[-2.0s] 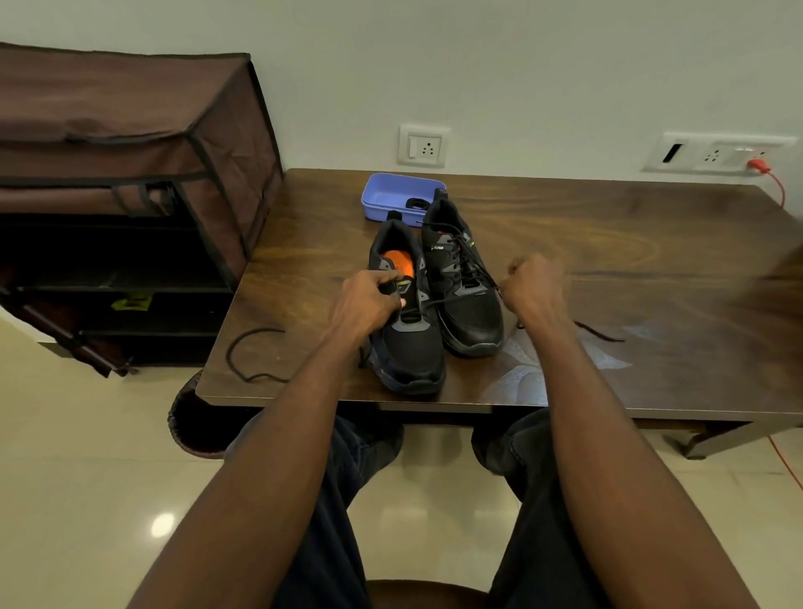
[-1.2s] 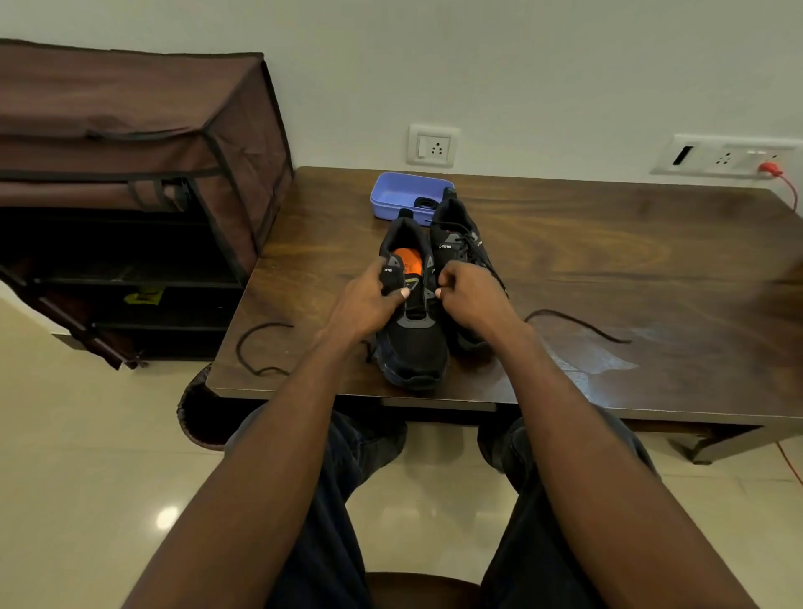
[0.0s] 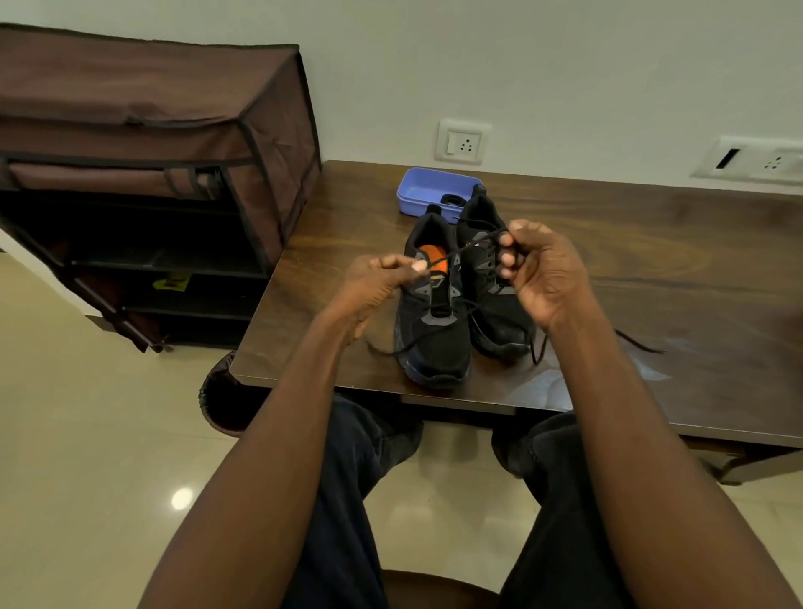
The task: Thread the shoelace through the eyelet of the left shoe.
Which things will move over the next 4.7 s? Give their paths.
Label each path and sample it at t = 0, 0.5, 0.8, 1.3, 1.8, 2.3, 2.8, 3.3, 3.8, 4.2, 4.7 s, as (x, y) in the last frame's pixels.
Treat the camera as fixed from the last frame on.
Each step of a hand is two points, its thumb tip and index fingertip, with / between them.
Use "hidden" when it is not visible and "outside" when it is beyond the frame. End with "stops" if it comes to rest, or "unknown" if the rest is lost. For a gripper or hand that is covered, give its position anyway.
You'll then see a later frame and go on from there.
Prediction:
black shoelace: (458, 251) (452, 282) (444, 272) (448, 288) (452, 288) (456, 290) (456, 294) (453, 294) (469, 290) (456, 294) (466, 295)
left hand: (425, 272)/(426, 272) (446, 292)/(437, 250) (403, 271)/(409, 272) (436, 281)/(439, 254) (451, 282)/(459, 279) (441, 289)/(438, 286) (455, 286)/(458, 278) (442, 278)/(435, 262) (437, 279)/(435, 253) stops
right hand: (508, 233)/(513, 227) (463, 273)/(468, 271) (482, 276)/(476, 274) (470, 284)/(460, 281) (456, 277)/(455, 288) (474, 281)/(471, 290) (466, 298)/(463, 294) (463, 291)/(462, 297) (621, 262)/(599, 271) (470, 294)/(465, 289) (598, 255)/(604, 266)

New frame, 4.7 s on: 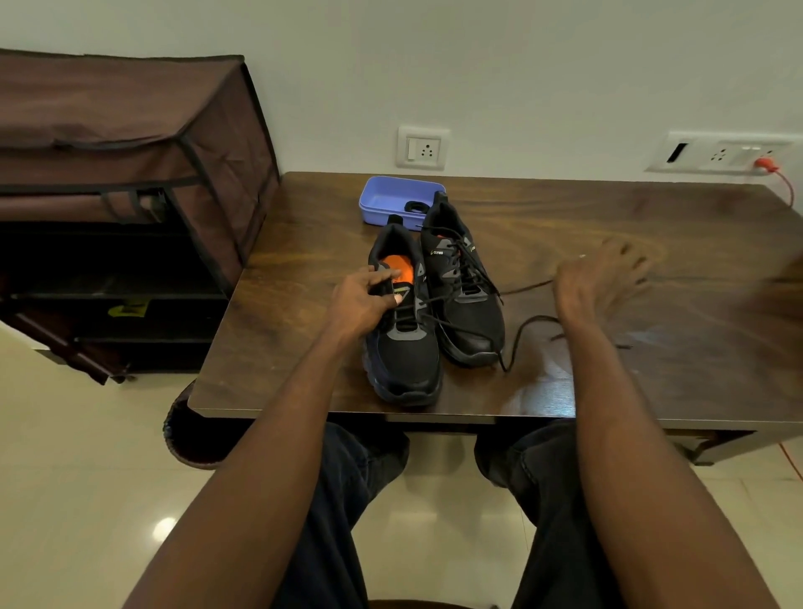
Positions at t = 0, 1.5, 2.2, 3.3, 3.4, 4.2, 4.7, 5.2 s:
black shoelace: (434, 304) (411, 319) (418, 302) (395, 300) (396, 301) (399, 296) (394, 305) (391, 306)
left hand: (401, 294)/(397, 265) (363, 292)/(370, 298) (362, 285)/(369, 295) (386, 296)/(379, 304) (391, 299)/(395, 304) (393, 294)/(388, 298) (374, 307)/(379, 307) (373, 306)/(377, 307)
right hand: (560, 257)/(567, 267) (438, 337)/(439, 332) (490, 273)/(487, 283) (404, 307)/(402, 299) (400, 313)/(396, 299) (399, 302)/(398, 304) (415, 294)/(407, 295) (407, 308)/(400, 313)

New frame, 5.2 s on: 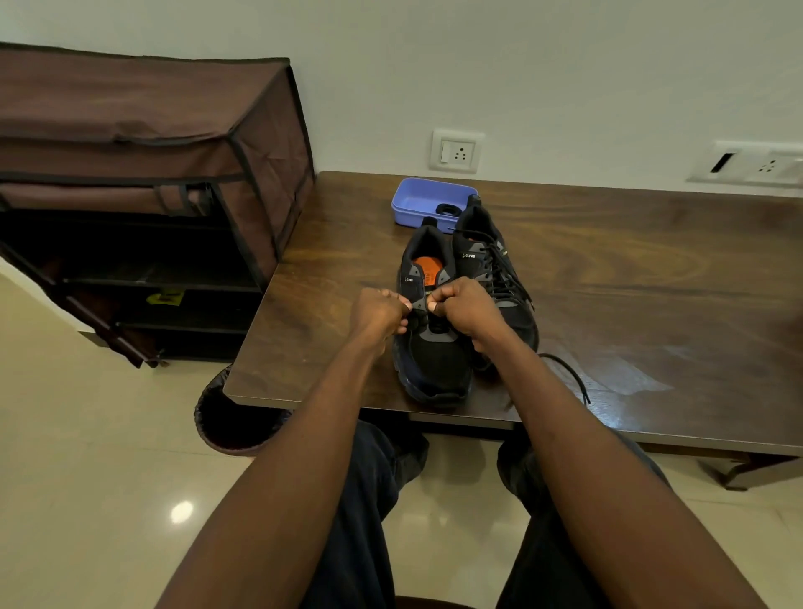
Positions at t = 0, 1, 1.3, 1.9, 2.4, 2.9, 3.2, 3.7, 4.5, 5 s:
black shoelace: (422, 306) (424, 309) (393, 298) (415, 308) (394, 297) (425, 310) (410, 307) (431, 310) (439, 299) (427, 309)
left hand: (404, 306)/(408, 307) (418, 304)/(419, 309) (263, 287)/(261, 280) (404, 304)/(408, 311) (273, 274)/(274, 264) (417, 307)/(415, 317) (387, 308)/(390, 316) (390, 294)/(388, 299) (404, 293)/(413, 295) (416, 304)/(415, 306)
right hand: (437, 309)/(431, 314) (443, 290)/(431, 282) (458, 279)/(446, 279) (453, 280)/(445, 278) (458, 281)/(448, 286) (447, 290)/(441, 281) (443, 293)/(436, 276) (502, 320)/(483, 314) (536, 288)/(537, 296) (434, 315)/(433, 319)

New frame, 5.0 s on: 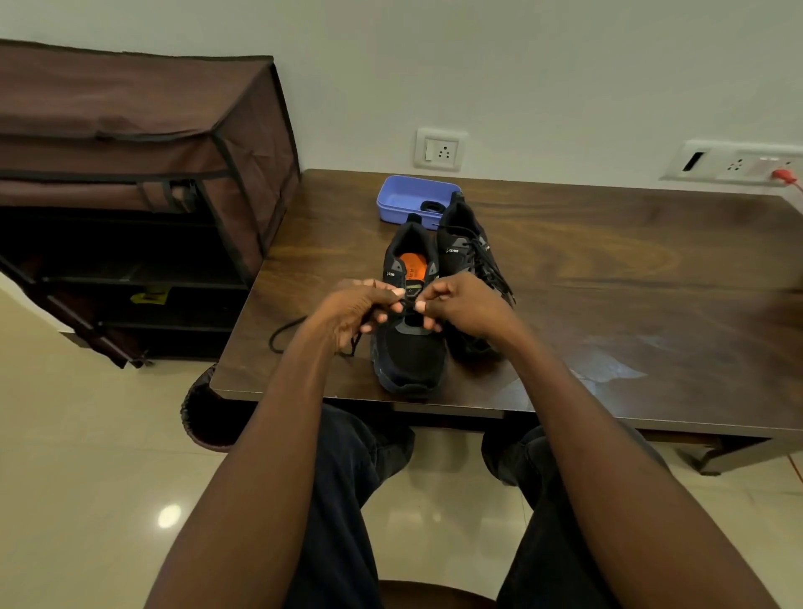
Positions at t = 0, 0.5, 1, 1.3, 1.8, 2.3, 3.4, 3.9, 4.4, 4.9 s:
black shoelace: (410, 300) (411, 302) (408, 286) (403, 289) (402, 294) (399, 294) (375, 304) (373, 287) (386, 287) (385, 294)
left hand: (400, 296)/(398, 298) (390, 282)/(386, 284) (385, 263)/(389, 270) (390, 286)/(394, 284) (387, 291)/(391, 288) (388, 295)/(393, 291) (375, 274)/(353, 251) (255, 284)/(249, 273) (368, 280)/(374, 290) (377, 286)/(367, 298)
right hand: (417, 306)/(416, 310) (447, 297)/(450, 281) (433, 280)/(423, 286) (428, 284)/(422, 290) (415, 291)/(406, 297) (407, 298)/(404, 293) (427, 275)/(415, 275) (433, 274)/(420, 274) (432, 283)/(430, 283) (423, 281)/(424, 262)

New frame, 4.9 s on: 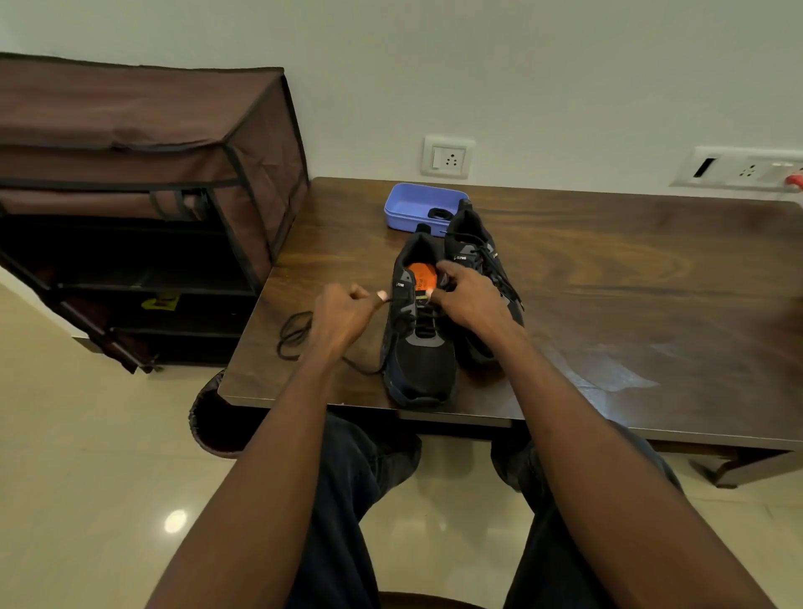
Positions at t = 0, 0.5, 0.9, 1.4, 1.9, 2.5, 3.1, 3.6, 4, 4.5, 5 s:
black shoelace: (393, 301) (407, 334) (385, 335) (434, 289) (422, 286) (438, 292) (441, 306) (437, 312) (436, 312) (433, 310) (430, 307)
left hand: (384, 294)/(374, 306) (405, 347)/(396, 348) (380, 296)/(381, 301) (413, 267)/(413, 254) (371, 279)/(381, 288) (437, 291)/(443, 278) (429, 300)/(432, 296) (423, 301)/(419, 313) (419, 301)/(420, 290) (425, 302)/(412, 270) (419, 292)/(415, 268)
right hand: (431, 289)/(432, 269) (434, 310)/(431, 312) (393, 317)/(391, 311) (461, 273)/(463, 280) (465, 288)/(464, 290) (442, 284)/(448, 296) (454, 299)/(454, 307) (448, 311)/(448, 309) (438, 313)/(441, 318) (438, 311)/(437, 314) (443, 303)/(440, 315)

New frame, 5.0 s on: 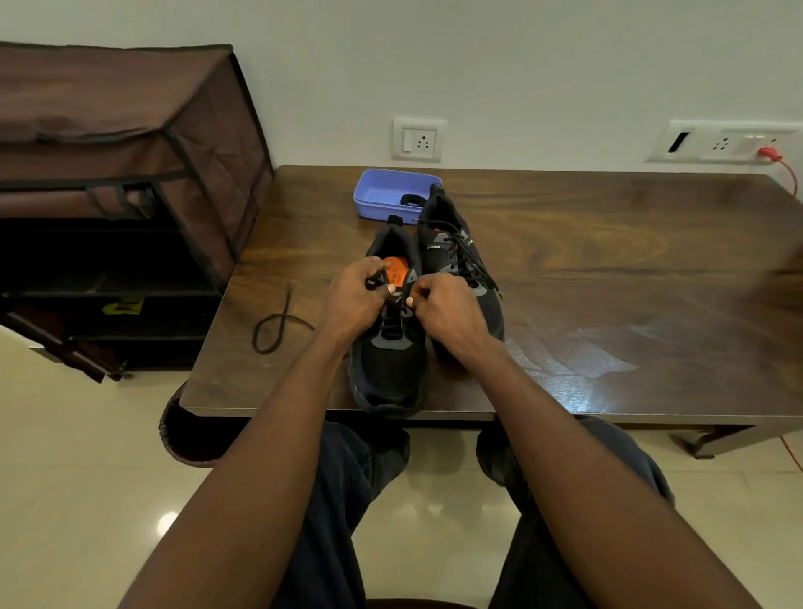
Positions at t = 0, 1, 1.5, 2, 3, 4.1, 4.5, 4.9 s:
black shoelace: (401, 301) (433, 290) (412, 302) (396, 309) (386, 281) (394, 286) (397, 282) (413, 294)
left hand: (389, 285)/(385, 260) (389, 285)/(386, 260) (388, 287)/(382, 258) (363, 312)/(358, 320) (311, 283)/(309, 290) (386, 278)/(387, 262) (397, 276)/(401, 274) (394, 285)/(395, 280)
right hand: (415, 296)/(412, 309) (523, 263)/(515, 274) (426, 295)/(422, 301) (457, 279)/(462, 284) (485, 231)/(482, 220) (411, 284)/(400, 278) (407, 276)/(407, 271) (434, 284)/(427, 283)

